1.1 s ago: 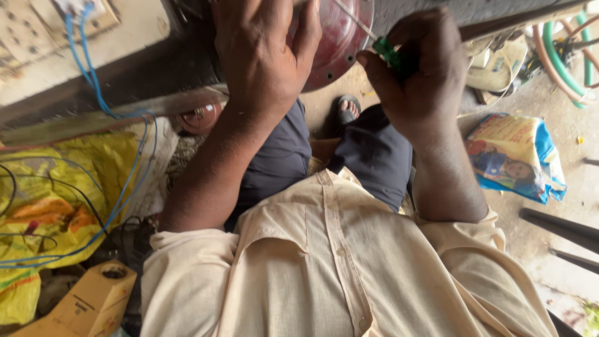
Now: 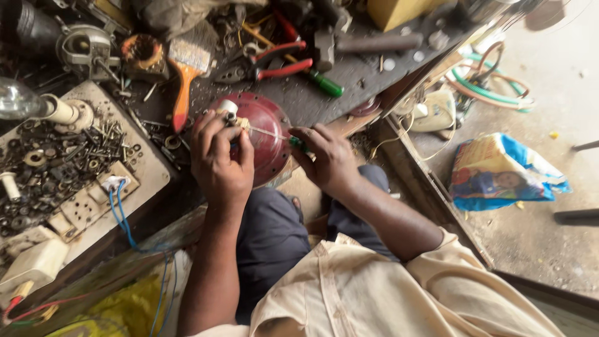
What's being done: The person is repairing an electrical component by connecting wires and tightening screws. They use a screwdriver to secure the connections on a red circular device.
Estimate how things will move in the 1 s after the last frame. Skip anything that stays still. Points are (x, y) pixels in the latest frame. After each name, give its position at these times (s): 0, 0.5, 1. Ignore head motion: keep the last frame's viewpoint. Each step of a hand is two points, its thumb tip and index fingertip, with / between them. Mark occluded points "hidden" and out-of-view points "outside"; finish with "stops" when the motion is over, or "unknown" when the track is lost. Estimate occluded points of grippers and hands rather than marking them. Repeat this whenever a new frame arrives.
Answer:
right hand: (288, 150)/(296, 132) (291, 147)/(297, 139) (298, 154)/(305, 145)

